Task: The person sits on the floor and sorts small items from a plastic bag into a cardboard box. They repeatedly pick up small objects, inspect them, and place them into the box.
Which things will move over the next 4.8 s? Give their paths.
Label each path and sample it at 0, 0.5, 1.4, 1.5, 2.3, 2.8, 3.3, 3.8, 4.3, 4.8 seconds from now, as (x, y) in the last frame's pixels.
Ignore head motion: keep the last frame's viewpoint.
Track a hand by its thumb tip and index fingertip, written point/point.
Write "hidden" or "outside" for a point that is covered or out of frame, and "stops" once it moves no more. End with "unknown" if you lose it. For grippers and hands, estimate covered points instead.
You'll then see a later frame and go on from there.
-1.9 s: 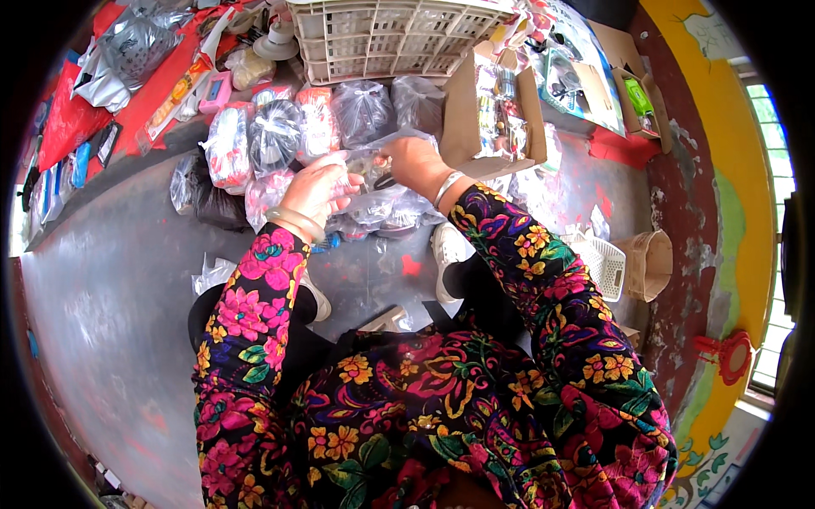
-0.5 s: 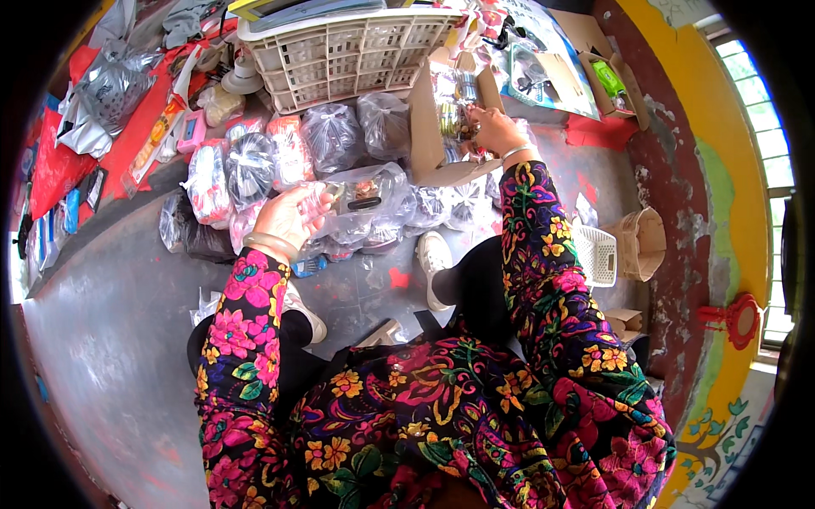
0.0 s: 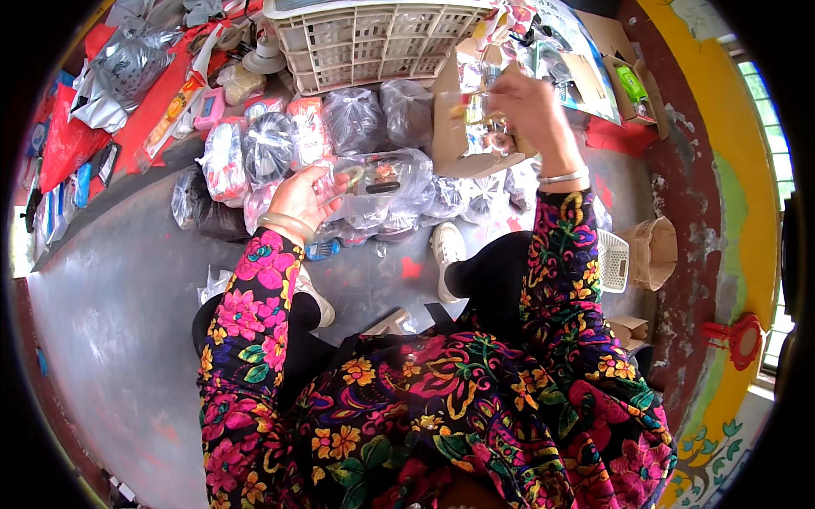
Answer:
clear plastic bag: (382, 182) (362, 183) (368, 181) (371, 180) (371, 181) (367, 189) (360, 180) (362, 182) (370, 179) (370, 179)
yellow and red hair tie packet: (469, 109) (359, 176) (378, 167) (380, 165) (377, 165) hidden hidden hidden hidden hidden
red hair tie packet: hidden (502, 112) (502, 112) (502, 111) (504, 96) (363, 165) (344, 175) (360, 183) hidden hidden
right hand: (497, 99)/(494, 99) (379, 165)/(382, 166) (423, 101)/(420, 102) (483, 96)/(488, 95) (508, 98)/(510, 106) (384, 157)/(374, 157) (355, 188)/(352, 180) (372, 193)/(372, 190) (474, 110)/(484, 120) (475, 108)/(481, 103)

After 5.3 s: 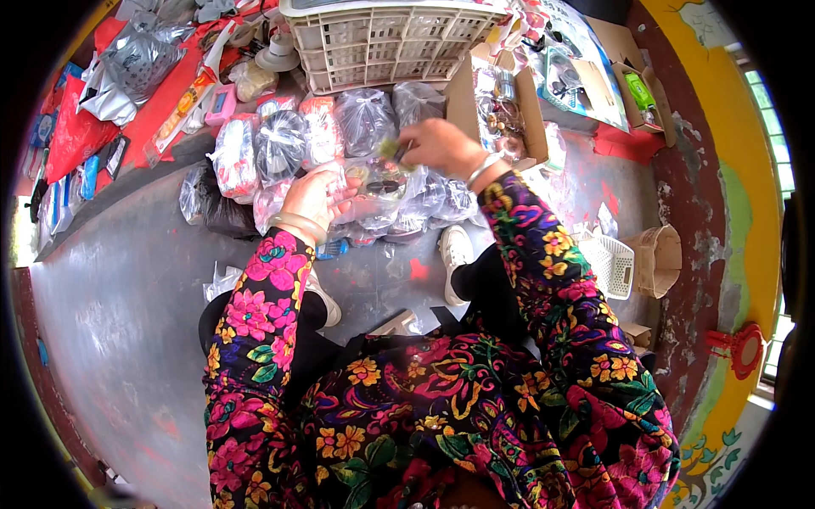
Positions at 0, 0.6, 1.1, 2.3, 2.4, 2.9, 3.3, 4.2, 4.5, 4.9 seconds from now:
green and black hair tie packet: (390, 151) (387, 167) (395, 166) (393, 171) (395, 170) (399, 170) (401, 170) hidden hidden (396, 169)
dark brown hair tie packet: hidden hidden hidden hidden hidden (500, 124) (517, 116) (387, 179) (356, 179) (390, 188)
right hand: (408, 159)/(405, 150) (416, 153)/(417, 147) (426, 161)/(429, 155) (423, 153)/(415, 152) (473, 109)/(465, 107) (516, 127)/(517, 125) (532, 109)/(528, 111) (393, 176)/(395, 178) (361, 178)/(357, 171) (511, 92)/(505, 87)

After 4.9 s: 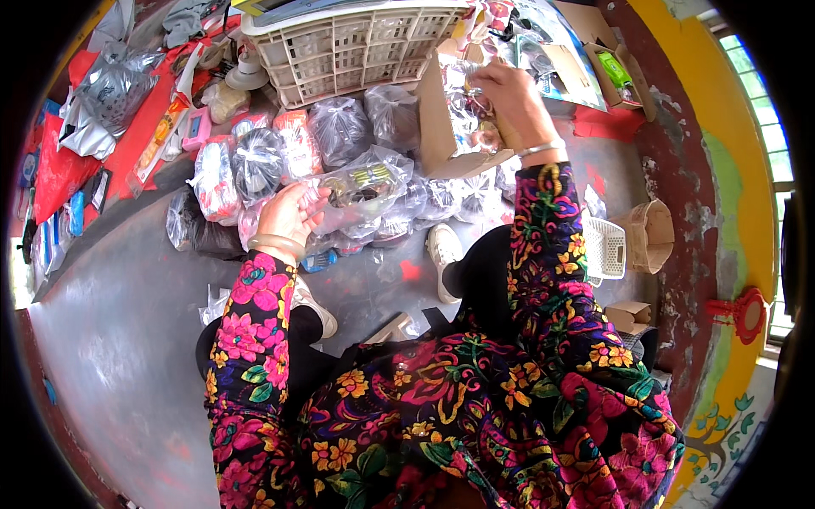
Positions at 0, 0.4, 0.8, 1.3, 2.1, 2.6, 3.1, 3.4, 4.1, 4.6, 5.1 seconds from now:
pinkish brown coil hair tie: (484, 137) (479, 138) (480, 137) (378, 144) (372, 188) (375, 191) (376, 190) (368, 191) (372, 188) (370, 187) hidden
blue hair tie packet: (475, 78) (475, 78) (475, 78) (475, 78) (475, 78) (473, 80) (474, 73) (487, 57) (379, 103) (355, 153) (331, 179)
right hand: (479, 85)/(472, 80) (478, 136)/(474, 126) (484, 137)/(483, 128) (395, 139)/(392, 132) (396, 109)/(393, 107) (467, 85)/(484, 80) (469, 85)/(484, 78) (488, 72)/(491, 67) (400, 114)/(399, 108) (384, 158)/(380, 151) (356, 176)/(352, 168)

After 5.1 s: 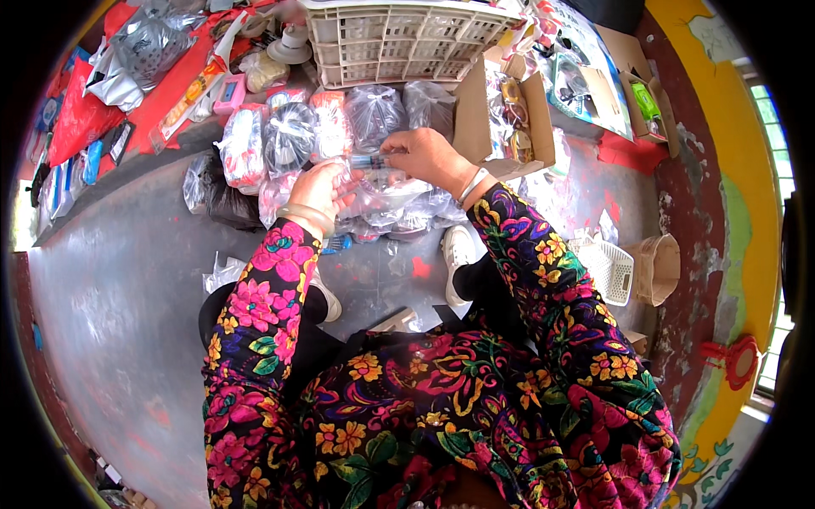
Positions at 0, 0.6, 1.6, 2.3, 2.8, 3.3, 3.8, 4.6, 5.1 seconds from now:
blue hair tie packet: (368, 162) (376, 155) (383, 151) (386, 140) (393, 165) (368, 170) (367, 177) hidden hidden
purple coil hair tie: hidden hidden hidden (366, 197) (353, 200) (352, 197) (389, 157) (358, 175) (363, 180)
left hand: (339, 162)/(345, 161) (339, 165)/(347, 158) (344, 164)/(348, 162) (366, 180)/(369, 157) (348, 178)/(350, 157) (342, 176)/(336, 155) (327, 167)/(328, 157) (330, 171)/(334, 158) (334, 169)/(337, 162)
right hand: (392, 163)/(388, 155) (406, 147)/(398, 147) (408, 140)/(403, 137) (404, 127)/(399, 125) (412, 153)/(404, 151) (367, 181)/(373, 188) (403, 155)/(399, 151) (375, 178)/(370, 173) (381, 176)/(365, 173)

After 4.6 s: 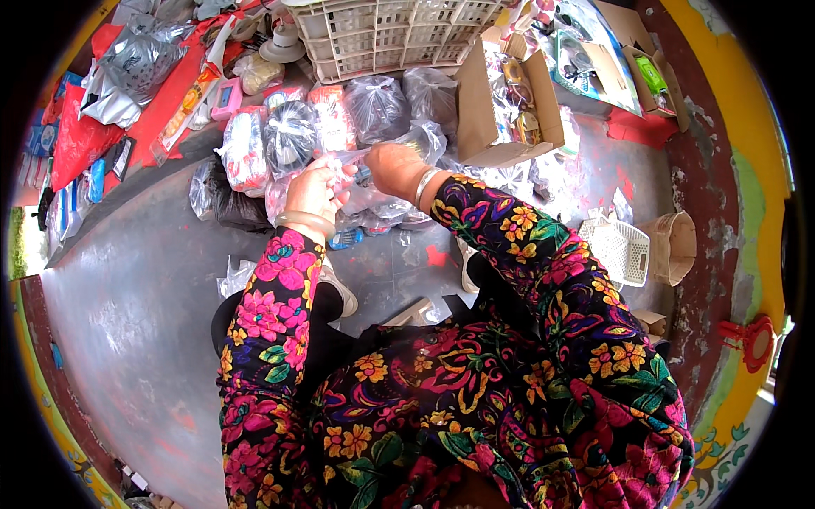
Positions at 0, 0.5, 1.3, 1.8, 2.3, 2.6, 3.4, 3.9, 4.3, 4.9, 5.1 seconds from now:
clear plastic bag: (376, 178) (385, 179) (397, 171) (399, 172) (392, 176) (389, 176) (389, 182) (396, 171) stops
amber hair tie packet: (514, 73) (514, 73) (513, 73) (530, 60) (404, 151) (377, 179) hidden hidden hidden hidden hidden
small brown hair tie packet: hidden hidden hidden hidden hidden hidden (518, 94) (520, 97) (521, 96) (531, 93) (503, 64)
left hand: (332, 169)/(335, 155) (335, 167)/(339, 159) (342, 162)/(352, 161) stops
right hand: (380, 171)/(375, 166) (386, 169)/(369, 167) (515, 87)/(520, 77) (544, 72)/(542, 72) (431, 135)/(427, 135) (391, 174)/(389, 175) (415, 141)/(415, 139) (524, 100)/(524, 96) (527, 95)/(529, 96) (537, 79)/(539, 83) (508, 66)/(502, 62)

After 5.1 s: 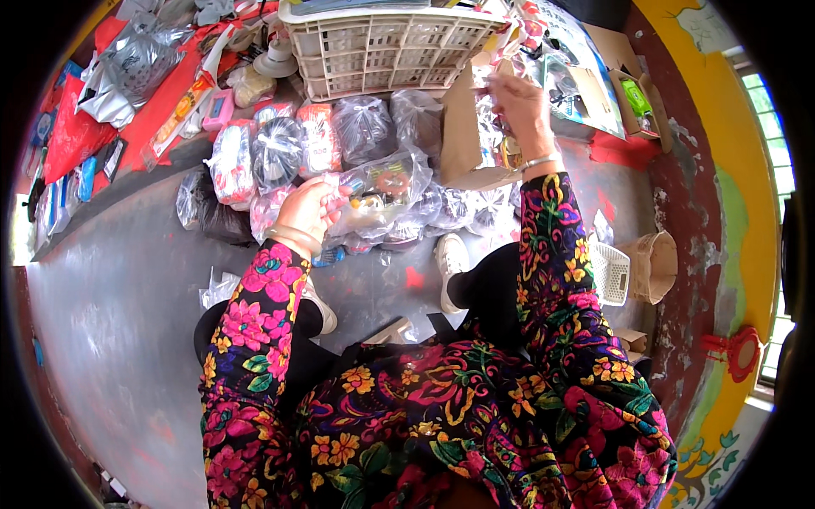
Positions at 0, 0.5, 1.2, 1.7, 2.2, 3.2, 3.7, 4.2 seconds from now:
small brown hair tie packet: (485, 89) (357, 178) hidden hidden hidden hidden hidden hidden
yellow hair tie packet: (509, 150) (509, 150) (509, 150) (502, 153) (500, 154) (372, 170) (370, 180) (376, 183)
right hand: (490, 90)/(485, 87) (367, 187)/(368, 177) (398, 163)/(397, 162) (506, 139)/(506, 139) (507, 141)/(508, 143) (382, 163)/(374, 159) (396, 189)/(389, 186) (400, 171)/(387, 170)

